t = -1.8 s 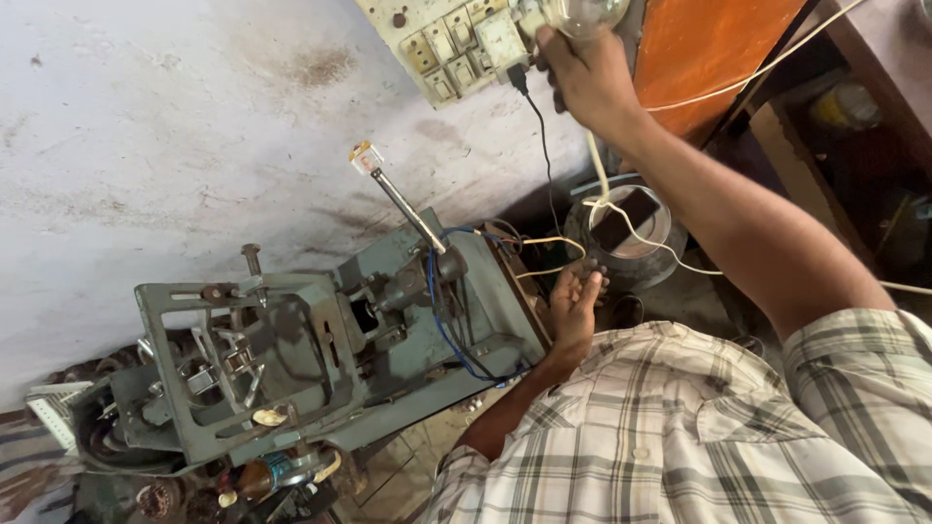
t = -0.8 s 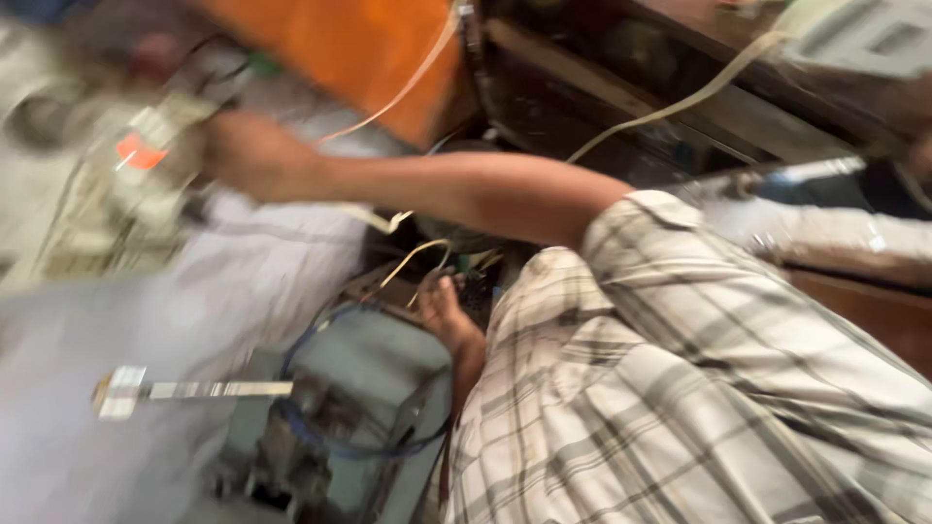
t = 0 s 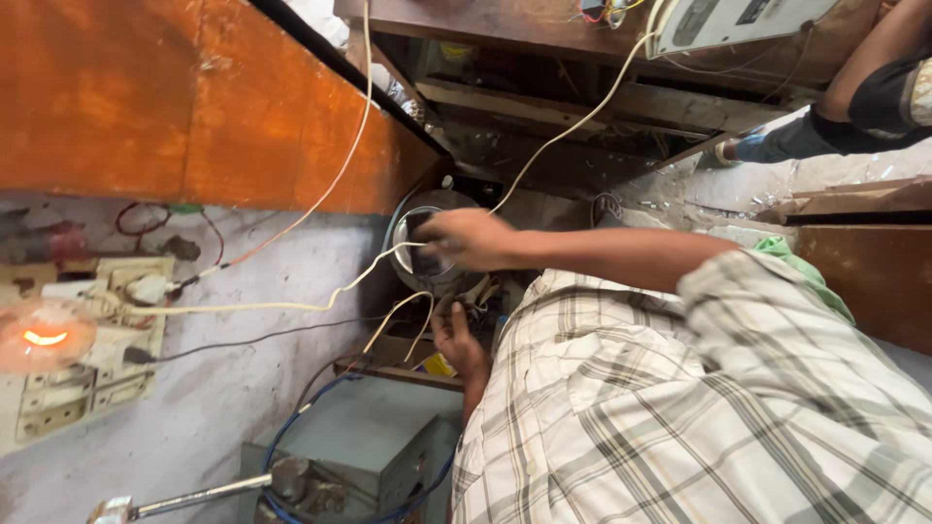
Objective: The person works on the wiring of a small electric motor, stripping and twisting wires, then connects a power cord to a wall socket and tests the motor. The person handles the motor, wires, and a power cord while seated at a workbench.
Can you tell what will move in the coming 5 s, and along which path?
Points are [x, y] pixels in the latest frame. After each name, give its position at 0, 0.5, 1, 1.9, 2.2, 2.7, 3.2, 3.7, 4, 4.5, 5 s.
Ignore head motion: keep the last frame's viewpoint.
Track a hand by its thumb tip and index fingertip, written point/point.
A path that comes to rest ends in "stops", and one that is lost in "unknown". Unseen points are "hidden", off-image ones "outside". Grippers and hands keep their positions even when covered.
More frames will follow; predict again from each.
cream plastic fan base: [735, 20] [735, 20] [708, 7] [735, 45] [717, 44] [721, 23] [726, 27] [725, 26] [728, 25] [727, 30] [727, 33]
left hand: [455, 305]/[452, 295] [529, 200]/[529, 191] [599, 120]/[597, 114] [591, 84]/[589, 79] [619, 69]/[616, 61] outside outside stops
right hand: [429, 254]/[424, 234] [737, 74]/[741, 71] [806, 16]/outside [829, 60]/[841, 45] [795, 58]/[798, 51] [811, 45]/[809, 38] [825, 40]/[828, 34] [819, 38]/[818, 31] [818, 34]/[820, 30] [818, 43]/[815, 40] [822, 55]/[817, 47]

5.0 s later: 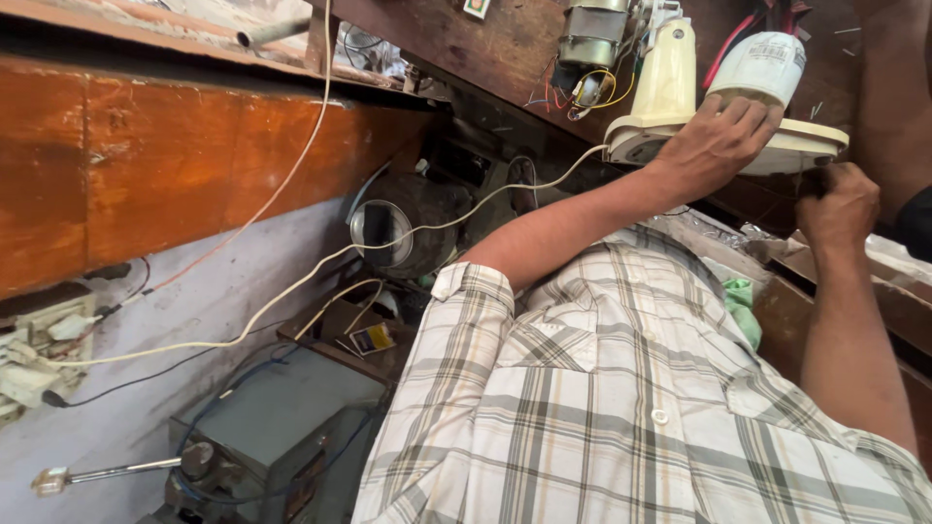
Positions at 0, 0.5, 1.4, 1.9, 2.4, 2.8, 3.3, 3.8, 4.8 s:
cream plastic fan base: [724, 143] [721, 137] [674, 145] [699, 142] [698, 146] [700, 144] [686, 139] [681, 141] [689, 154]
left hand: [754, 134]/[778, 101] [749, 131]/[777, 97] [706, 164]/[748, 117] [721, 140]/[754, 107] [720, 142]/[751, 107] [718, 141]/[751, 107] [716, 159]/[758, 113] [709, 161]/[750, 113] [695, 160]/[740, 125]
right hand: [817, 188]/[817, 176] [814, 180]/[816, 168] [759, 198]/[765, 174] [789, 180]/[790, 177] [788, 183]/[791, 176] [779, 183]/[780, 176] [756, 193]/[767, 179] [751, 189]/[761, 179] [748, 204]/[774, 185]

